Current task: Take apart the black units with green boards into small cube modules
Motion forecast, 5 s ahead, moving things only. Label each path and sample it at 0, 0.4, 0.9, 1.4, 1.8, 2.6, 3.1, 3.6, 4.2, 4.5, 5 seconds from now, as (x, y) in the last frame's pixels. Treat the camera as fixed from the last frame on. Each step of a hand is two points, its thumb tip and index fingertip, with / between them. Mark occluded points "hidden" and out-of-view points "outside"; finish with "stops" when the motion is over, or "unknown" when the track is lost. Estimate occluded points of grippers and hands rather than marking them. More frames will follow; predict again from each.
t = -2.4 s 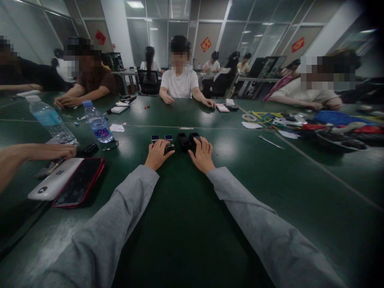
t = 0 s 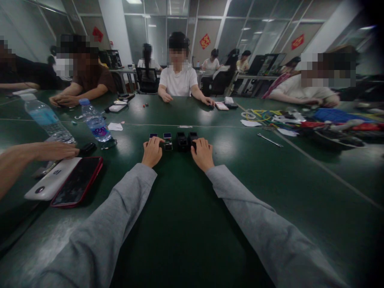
black plastic case: (193, 140) (193, 140) (193, 140) (193, 140) (193, 140) (193, 141) (195, 141) (198, 142) (201, 140) (202, 148) (249, 165)
left hand: (159, 147)/(164, 142) (162, 146)/(164, 141) (170, 149)/(170, 143) (170, 149)/(170, 144) (170, 149)/(170, 144) (146, 140)/(148, 138) stops
right hand: (194, 147)/(193, 142) (193, 147)/(194, 142) (186, 152)/(185, 144) (187, 151)/(184, 144) (187, 151)/(183, 143) (193, 147)/(193, 139) (197, 144)/(198, 137) (198, 143)/(202, 138) (199, 142)/(207, 137) (201, 152)/(207, 144) unknown

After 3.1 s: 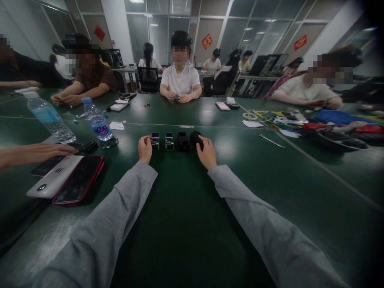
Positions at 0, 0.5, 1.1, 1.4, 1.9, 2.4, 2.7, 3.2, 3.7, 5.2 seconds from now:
black plastic case: (197, 141) (200, 142) (203, 141) (204, 148) (250, 165) (341, 201) stops
right hand: (199, 144)/(199, 137) (199, 143)/(204, 138) (200, 142)/(209, 137) (203, 152)/(208, 144) unknown

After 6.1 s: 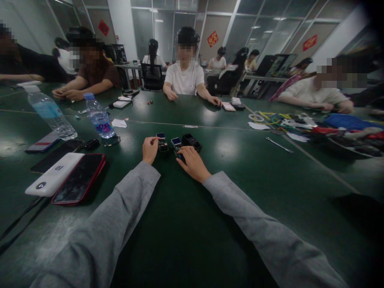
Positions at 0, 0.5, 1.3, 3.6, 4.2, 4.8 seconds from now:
green circuit board module with small screen: (178, 146) (179, 149) (180, 153) hidden hidden (269, 158)
black plastic case: (360, 214) (360, 214) (360, 214) (360, 214) (298, 181) (263, 162)

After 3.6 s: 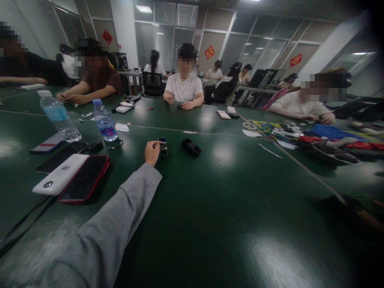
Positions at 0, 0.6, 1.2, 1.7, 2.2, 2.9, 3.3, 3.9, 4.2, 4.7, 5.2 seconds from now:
green circuit board module with small screen: (163, 146) (163, 147) (169, 150) (170, 149) (171, 151) (171, 152) stops
green circuit board module with small screen: hidden hidden (260, 162) (258, 163) (258, 163) (260, 162) (259, 163) (257, 162) (243, 160) (220, 155) (205, 148)
black plastic case: (344, 215) (287, 184) (255, 166) (255, 166) (255, 166) (257, 165) (256, 165) (255, 165) (240, 162) (218, 158) (203, 150)
left hand: (158, 144)/(161, 143) (158, 144)/(161, 143) (164, 146)/(167, 147) (170, 148)/(166, 139) (171, 151)/(168, 142) stops

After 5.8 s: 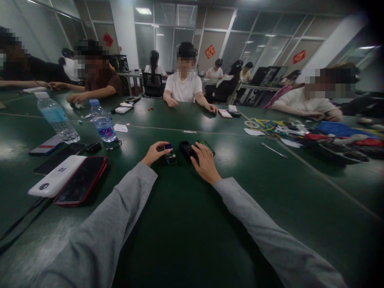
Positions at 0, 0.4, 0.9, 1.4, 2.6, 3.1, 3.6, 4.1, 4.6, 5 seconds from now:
right hand: (193, 158)/(192, 146) (188, 162)/(186, 151) (191, 161)/(188, 153) (191, 162)/(188, 153) (190, 161)/(189, 151) (189, 160)/(187, 151) (188, 161)/(188, 147) (187, 163)/(186, 151) (193, 157)/(193, 147) (204, 152)/(206, 146)

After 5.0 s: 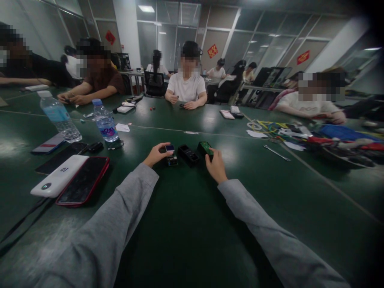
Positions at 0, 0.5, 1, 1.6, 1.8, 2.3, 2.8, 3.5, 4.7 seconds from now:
green circuit board module with small screen: (172, 155) (172, 155) (173, 160) stops
right hand: (207, 154)/(209, 148) (191, 161)/(193, 149) (189, 163)/(188, 152) (190, 164)/(191, 153) (190, 162)/(192, 152) (191, 164)/(191, 152) (194, 158)/(195, 153) (193, 160)/(193, 153) (195, 165)/(197, 155)

